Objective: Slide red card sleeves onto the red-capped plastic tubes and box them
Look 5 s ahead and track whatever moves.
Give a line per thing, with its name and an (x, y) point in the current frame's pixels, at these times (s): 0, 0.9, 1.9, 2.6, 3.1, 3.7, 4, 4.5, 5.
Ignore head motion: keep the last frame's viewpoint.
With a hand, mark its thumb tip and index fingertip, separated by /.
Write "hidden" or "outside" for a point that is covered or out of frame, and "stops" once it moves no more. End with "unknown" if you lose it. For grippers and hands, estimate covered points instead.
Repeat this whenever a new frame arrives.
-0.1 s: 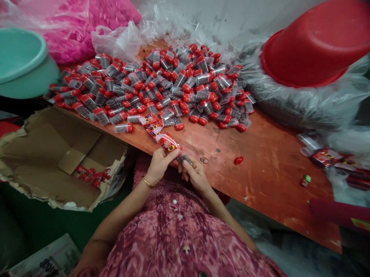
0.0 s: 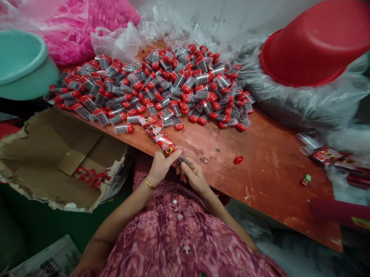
red-capped clear tube: (180, 158) (174, 152) hidden hidden hidden hidden hidden hidden hidden
red printed card sleeve: hidden hidden hidden hidden hidden (165, 128) (176, 140) stops
left hand: (181, 151)/(181, 154) (176, 144)/(177, 148) unknown
right hand: (182, 162)/(179, 166) (179, 160)/(175, 162) (179, 129)/(177, 121) (186, 148)/(188, 145) (185, 145)/(184, 143) (174, 134)/(173, 126) (178, 136)/(177, 145) (182, 140)/(177, 143) (181, 145)/(178, 142)

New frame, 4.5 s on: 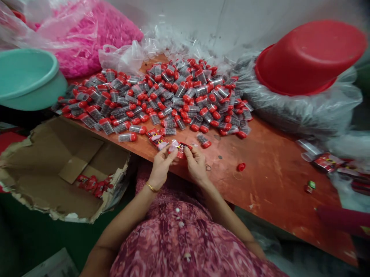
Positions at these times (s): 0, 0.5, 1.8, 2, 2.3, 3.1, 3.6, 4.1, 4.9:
red-capped clear tube: hidden hidden (193, 156) (196, 165) (191, 167) (180, 161) (177, 159) (177, 159) (171, 158)
red printed card sleeve: (179, 149) (179, 149) (168, 157) (171, 157) (172, 158) (166, 150) (166, 147) (166, 143) (167, 148)
left hand: (178, 149)/(176, 146) (180, 154)/(176, 162) (167, 151)/(165, 157) (171, 152)/(169, 158) (174, 155)/(172, 159) (176, 156)/(175, 157) (175, 151)/(176, 154) (175, 149)/(178, 150) (176, 152)/(178, 153)
right hand: (185, 148)/(180, 151) (185, 153)/(182, 150) (198, 160)/(197, 155) (200, 169)/(196, 160) (196, 173)/(191, 163) (181, 168)/(181, 156) (177, 167)/(177, 154) (175, 166)/(177, 153) (173, 169)/(174, 159)

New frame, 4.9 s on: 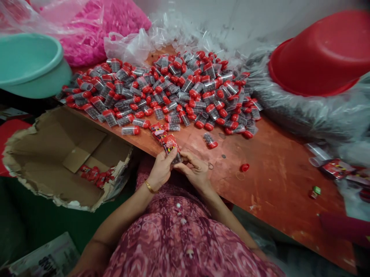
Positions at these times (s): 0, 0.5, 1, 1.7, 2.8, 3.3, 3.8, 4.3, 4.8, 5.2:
red-capped clear tube: (174, 154) (163, 151) (84, 170) hidden hidden hidden hidden hidden hidden hidden
red printed card sleeve: (170, 144) (159, 145) (84, 168) hidden hidden hidden hidden hidden hidden hidden
red-capped clear tube: (210, 141) (210, 141) (203, 142) (201, 147) (205, 149) (205, 149) (205, 149) (205, 149) (201, 151) (206, 149)
red printed card sleeve: hidden hidden hidden hidden hidden hidden (173, 130) (182, 137) (173, 135) (188, 143)
left hand: (180, 148)/(181, 149) (169, 149)/(171, 149) (96, 162)/(90, 161) (161, 131)/(162, 133) (168, 140)/(166, 131) (161, 130)/(162, 125) (174, 137)/(169, 123) (185, 139)/(184, 141) (173, 133)/(172, 138) (188, 144)/(189, 146)
right hand: (175, 165)/(177, 155) (164, 161)/(162, 156) (209, 146)/(202, 140) (194, 153)/(188, 151) (188, 157)/(180, 155) (187, 156)/(180, 154) (178, 131)/(175, 134) (191, 136)/(186, 141) (202, 145)/(197, 149) (195, 149)/(191, 153)

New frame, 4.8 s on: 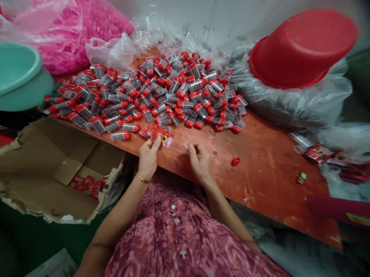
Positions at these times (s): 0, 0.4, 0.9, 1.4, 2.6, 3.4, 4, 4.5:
red-capped clear tube: (191, 150) (196, 148) (196, 148) (196, 147) (193, 150) (183, 157) (181, 152) (178, 152)
red printed card sleeve: (162, 137) (178, 144) (175, 147) (168, 144) (167, 146) (168, 146) (167, 145) (163, 144)
left hand: (162, 136)/(162, 140) (178, 145)/(179, 147) (177, 145)/(175, 149) (169, 142)/(166, 148) (167, 143)/(167, 148) (169, 145)/(169, 150) (175, 147)/(172, 149) (174, 148)/(173, 150)
right hand: (192, 145)/(188, 149) (185, 149)/(182, 153) (192, 148)/(187, 160) (193, 148)/(197, 150) (196, 151)/(194, 151) (191, 158)/(181, 153) (187, 156)/(179, 147) (178, 156)/(175, 144)

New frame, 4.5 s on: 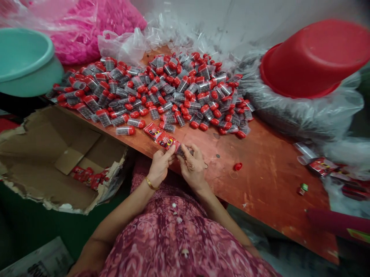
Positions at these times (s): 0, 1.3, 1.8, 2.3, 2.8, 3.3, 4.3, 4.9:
red-capped clear tube: (182, 151) (178, 150) (181, 149) (176, 152) (170, 150) (77, 165) hidden hidden
red printed card sleeve: (168, 142) (171, 140) (175, 139) (173, 146) (167, 145) (77, 163) hidden hidden
red-capped clear tube: hidden hidden hidden hidden hidden (198, 125) (189, 143) (191, 141)
left hand: (179, 146)/(177, 148) (186, 148)/(186, 149) (182, 151)/(182, 155) (182, 150)/(182, 152) (176, 146)/(178, 148) (91, 156)/(86, 157) (158, 132)/(158, 128) (164, 132)/(165, 125)
right hand: (181, 155)/(180, 143) (183, 155)/(180, 154) (184, 152)/(181, 152) (180, 154)/(176, 154) (174, 157)/(174, 160) (196, 129)/(198, 121) (186, 151)/(187, 144) (165, 127)/(168, 129)

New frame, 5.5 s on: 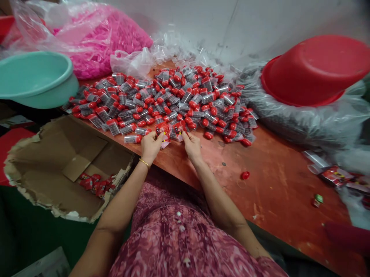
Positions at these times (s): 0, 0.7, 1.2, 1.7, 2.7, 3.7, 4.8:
red-capped clear tube: (197, 149) (197, 150) (197, 151) (202, 155) (197, 170) (192, 168) (187, 164)
red printed card sleeve: (180, 129) (183, 135) (173, 143) (175, 146) (178, 153) (179, 155) (176, 147)
left hand: (165, 133)/(163, 140) (182, 138)/(181, 139) (177, 143)/(172, 146) (177, 144)/(173, 149) (181, 149)/(178, 153) (184, 155)/(182, 157) (185, 153)/(186, 161)
right hand: (181, 130)/(179, 139) (185, 135)/(183, 143) (204, 151)/(193, 142) (203, 160)/(198, 159) (199, 170)/(199, 175) (195, 168)/(191, 171) (189, 165)/(185, 162)

